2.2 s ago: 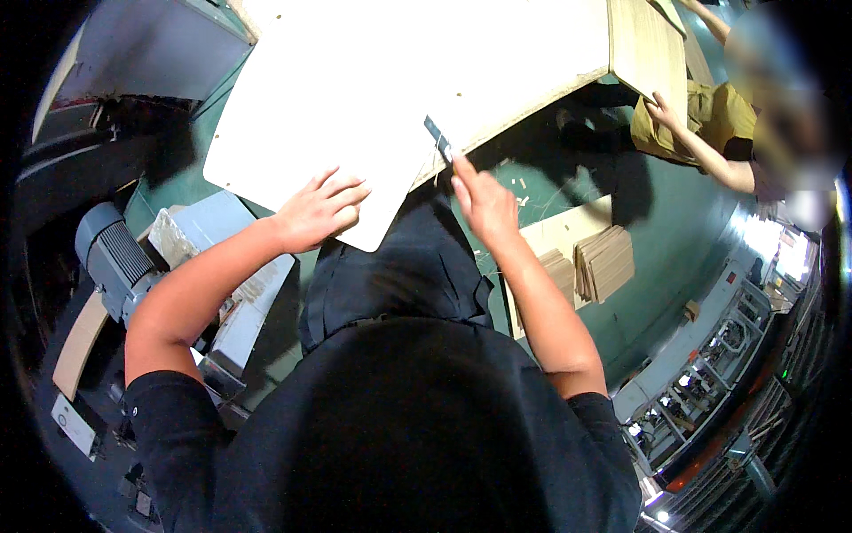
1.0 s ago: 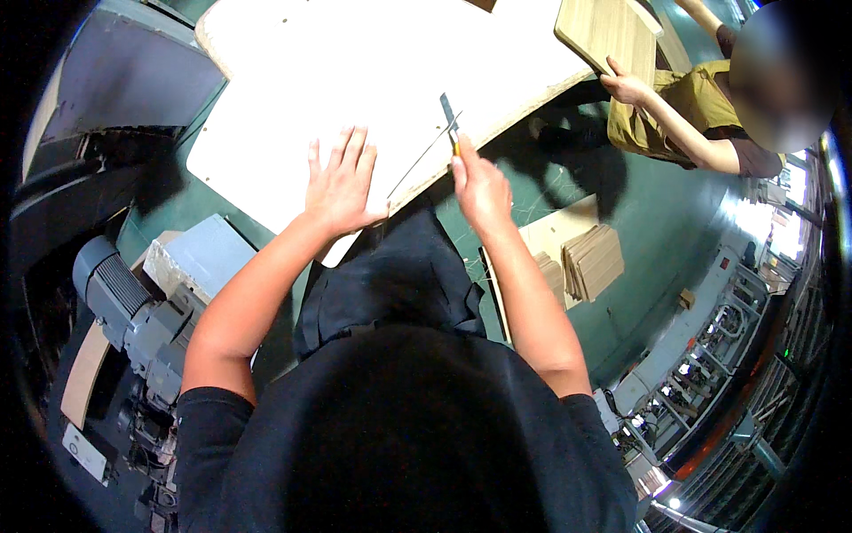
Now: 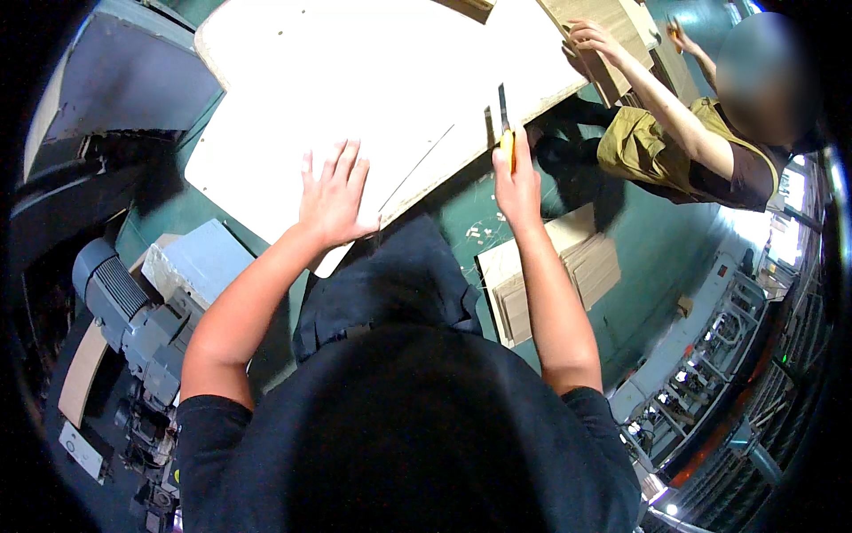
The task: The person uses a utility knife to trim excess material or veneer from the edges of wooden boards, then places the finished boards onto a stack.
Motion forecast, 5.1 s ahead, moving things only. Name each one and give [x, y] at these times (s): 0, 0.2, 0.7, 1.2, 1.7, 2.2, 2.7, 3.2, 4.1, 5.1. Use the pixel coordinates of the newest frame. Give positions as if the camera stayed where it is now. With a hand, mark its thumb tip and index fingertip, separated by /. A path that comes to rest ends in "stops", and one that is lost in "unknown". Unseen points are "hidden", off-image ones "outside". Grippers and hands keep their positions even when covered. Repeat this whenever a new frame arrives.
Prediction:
yellow utility knife: [507, 136] [513, 211] [503, 231] [486, 79] [487, 57] stops
wooden board with drilled holes: [317, 153] [314, 151] [313, 154] [311, 137] [315, 136] hidden hidden hidden [310, 137] [310, 137]
left hand: [371, 218]/[360, 159] [368, 221]/[358, 163] [362, 221]/[351, 167] [317, 148]/[301, 116] [310, 140]/[289, 108] unknown
right hand: [496, 152]/[517, 127] [496, 224]/[515, 204] [492, 244]/[500, 230] [469, 104]/[475, 81] [470, 76]/[469, 53] stops

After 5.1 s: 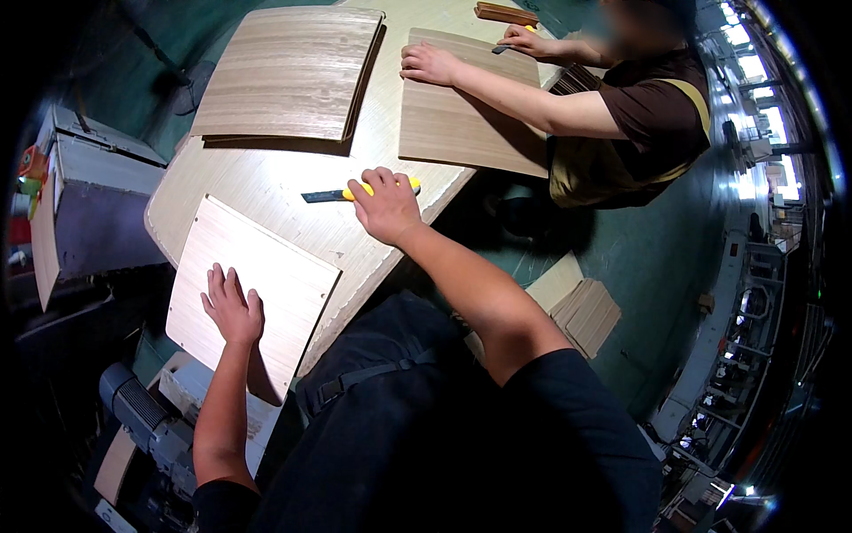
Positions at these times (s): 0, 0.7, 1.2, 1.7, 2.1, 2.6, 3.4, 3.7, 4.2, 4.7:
wooden board with drilled holes: [250, 293] [251, 293] [251, 294] [251, 292] [250, 292] [249, 293] [221, 305] [210, 297] [211, 289] [239, 286]
right hand: [357, 207]/[352, 183] [358, 207]/[353, 184] [358, 206]/[353, 183] [359, 205]/[354, 184] [360, 205]/[355, 184] [358, 205]/[352, 182] [318, 326]/[292, 286] [326, 317]/[290, 290] [327, 298]/[291, 275] [338, 375]/[300, 358]

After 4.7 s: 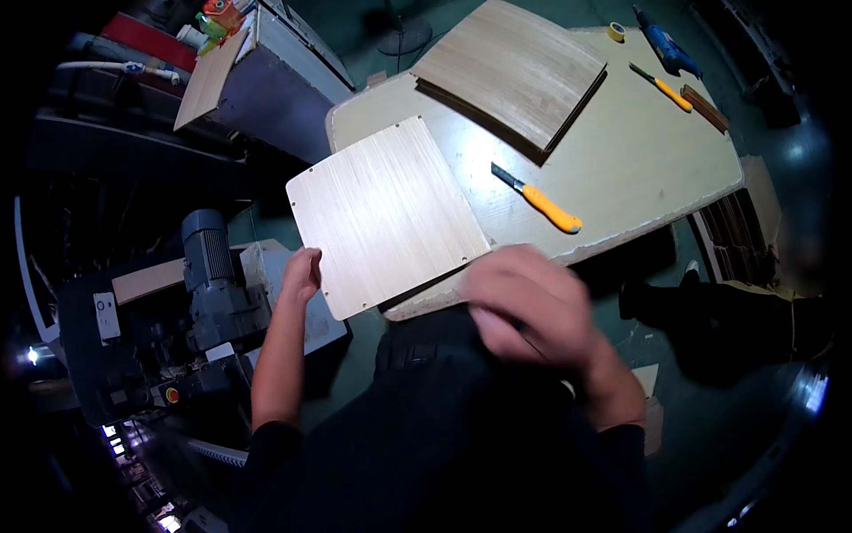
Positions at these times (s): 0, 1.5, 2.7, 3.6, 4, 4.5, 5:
yellow utility knife: [537, 199] [537, 199] [514, 324] [492, 299] [477, 262] [490, 214] [490, 218]
wooden board with drilled holes: [386, 216] [389, 226] [392, 247] [386, 260] [386, 256] [395, 245] [357, 236]
left hand: [319, 247]/[324, 240] [391, 157]/[383, 137] [450, 319]/[461, 274] [435, 326]/[438, 296] [428, 320]/[427, 286] [335, 284]/[342, 278] [304, 296]/[316, 260]
right hand: [474, 318]/[459, 284] [562, 229]/[564, 205] [519, 341]/[523, 313] [497, 323]/[488, 297] [482, 282]/[494, 255] [502, 245]/[506, 221] [385, 357]/[379, 289]

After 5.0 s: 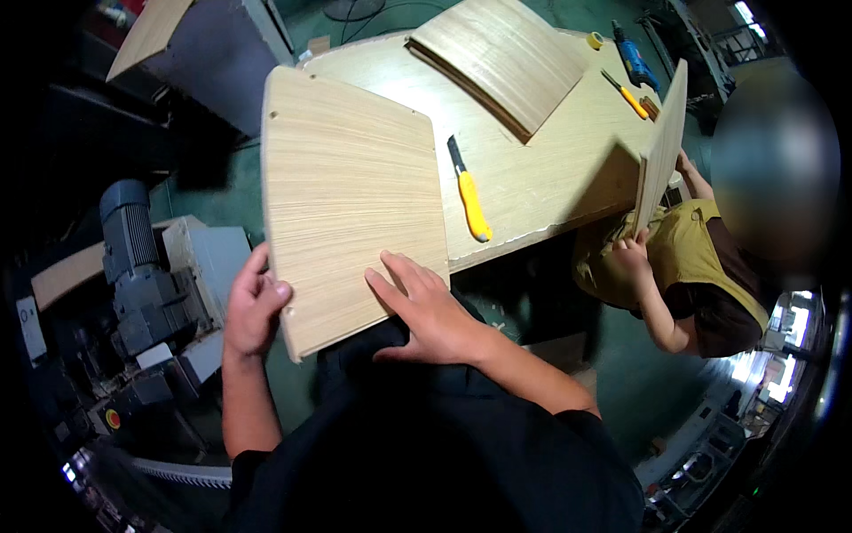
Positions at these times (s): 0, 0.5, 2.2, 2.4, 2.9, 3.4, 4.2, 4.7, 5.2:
wooden board with drilled holes: [353, 207] [507, 150] [519, 66] stops
left hand: [288, 285]/[288, 238] [442, 259]/[456, 217] [306, 236]/[309, 236] [403, 245]/[401, 247] outside outside outside/[605, 530] [609, 435]/[610, 432] [534, 278]/[531, 274]
right hand: [381, 345]/[373, 269] [476, 266]/[491, 232] [410, 237]/[403, 232] [435, 330]/[432, 328] [333, 425]/[339, 422] [369, 418]/[372, 412] [438, 431]/[439, 428] [492, 399]/[487, 397] [532, 389]/[530, 386]

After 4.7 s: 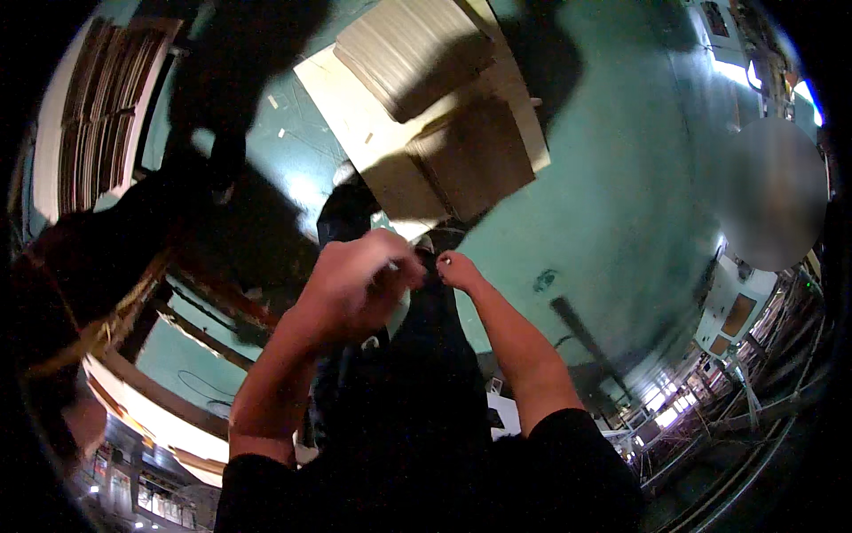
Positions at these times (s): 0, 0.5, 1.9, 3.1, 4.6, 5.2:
yellow utility knife: [285, 475] [285, 475] [285, 475] [285, 475] [333, 407] [313, 437]
wooden board with untrimmed veneer: [474, 157] [474, 157] [519, 210] [364, 457] [319, 425] [318, 474]
left hand: [415, 271]/[408, 264] [268, 302]/[268, 309] [366, 302]/[353, 288] [406, 497]/[398, 490] [338, 472]/[336, 465] [329, 466]/[317, 467]
right hand: [436, 266]/[436, 262] [427, 116]/[424, 119] [589, 171]/[567, 141] [284, 467]/[268, 463] [335, 389]/[346, 385] [310, 420]/[320, 413]

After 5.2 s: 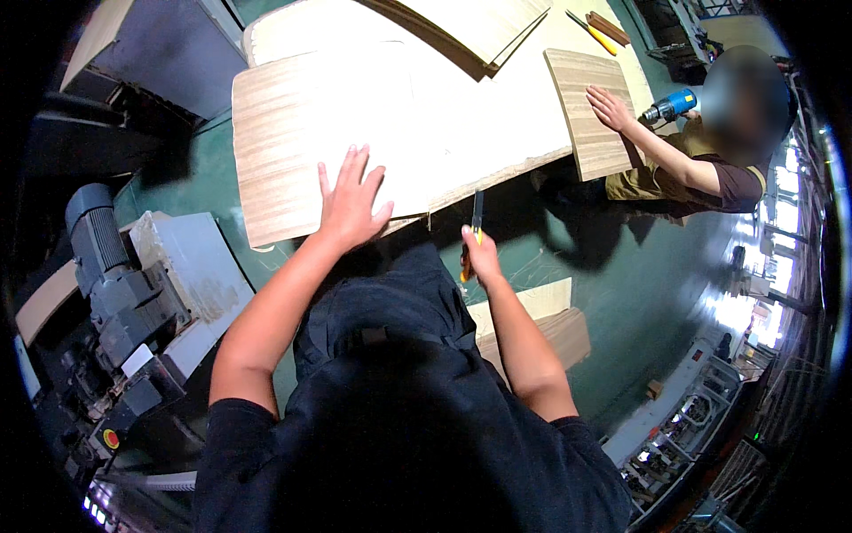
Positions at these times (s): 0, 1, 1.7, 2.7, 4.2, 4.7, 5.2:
yellow utility knife: [475, 236] [456, 198] [447, 193] [448, 198] [508, 270] [490, 257] [455, 268]
wooden board with untrimmed veneer: [330, 140] [305, 120] [304, 124] [305, 125] [314, 124] [313, 129] [328, 165]
left hand: [385, 203]/[377, 168] [377, 202]/[381, 154] [380, 200]/[383, 155] [369, 194]/[380, 152] [337, 139]/[326, 104] [236, 155]/[226, 156] [254, 214]/[234, 213]
right hand: [463, 227]/[466, 245] [487, 217]/[449, 195] [484, 204]/[441, 188] [480, 205]/[436, 196] [504, 283]/[513, 264] [481, 269]/[494, 254] [451, 286]/[467, 263]

